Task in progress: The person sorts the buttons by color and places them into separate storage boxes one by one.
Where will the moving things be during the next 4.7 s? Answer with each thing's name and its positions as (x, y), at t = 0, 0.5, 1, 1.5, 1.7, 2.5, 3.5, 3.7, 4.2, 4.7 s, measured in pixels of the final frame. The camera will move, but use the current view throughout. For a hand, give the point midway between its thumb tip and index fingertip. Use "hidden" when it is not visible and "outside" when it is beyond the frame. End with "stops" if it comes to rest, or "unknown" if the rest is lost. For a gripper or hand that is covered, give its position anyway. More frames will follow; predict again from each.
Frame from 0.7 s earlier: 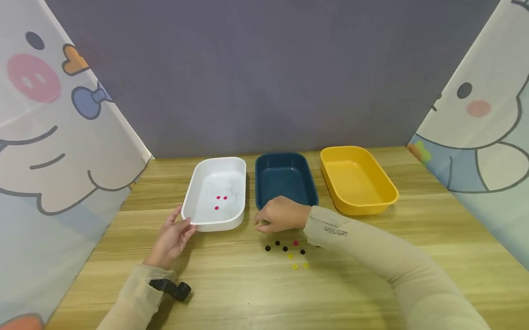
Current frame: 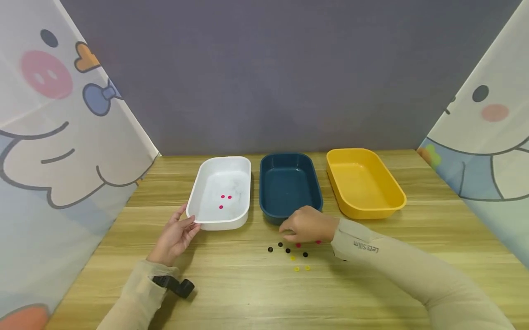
pink button: (318, 242) (318, 242) (318, 242) (318, 242) (318, 242) (317, 242) (315, 231) (313, 227) (302, 209) (286, 202)
right hand: (281, 240) (304, 248) (319, 248) (323, 249) (323, 248) (323, 248) (318, 237) (318, 232) (306, 212) (288, 205)

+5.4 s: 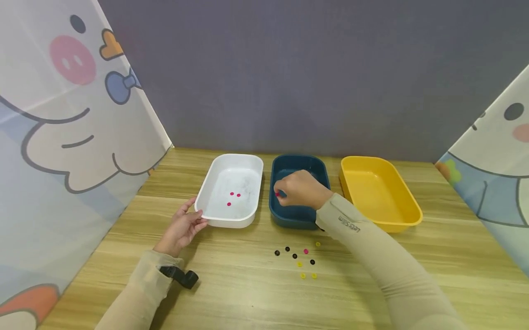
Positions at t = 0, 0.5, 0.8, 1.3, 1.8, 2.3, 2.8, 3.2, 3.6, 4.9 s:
pink button: (279, 192) (272, 181) (257, 185) (245, 180) (243, 172) (224, 173) (223, 177) (227, 196) stops
right hand: (279, 196) (272, 185) (259, 186) (245, 182) (243, 173) (224, 172) (221, 176) (220, 179) (229, 194) (314, 262)

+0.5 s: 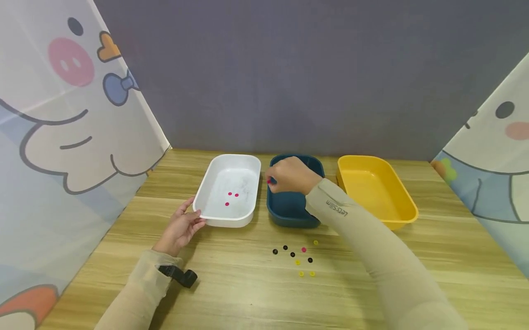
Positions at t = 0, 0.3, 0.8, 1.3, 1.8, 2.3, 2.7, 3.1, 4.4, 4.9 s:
pink button: (269, 181) (255, 184) (242, 180) (241, 171) (222, 173) (221, 177) (225, 196) stops
right hand: (270, 184) (257, 185) (242, 182) (241, 172) (222, 172) (219, 176) (218, 179) (227, 194) (311, 260) (318, 263)

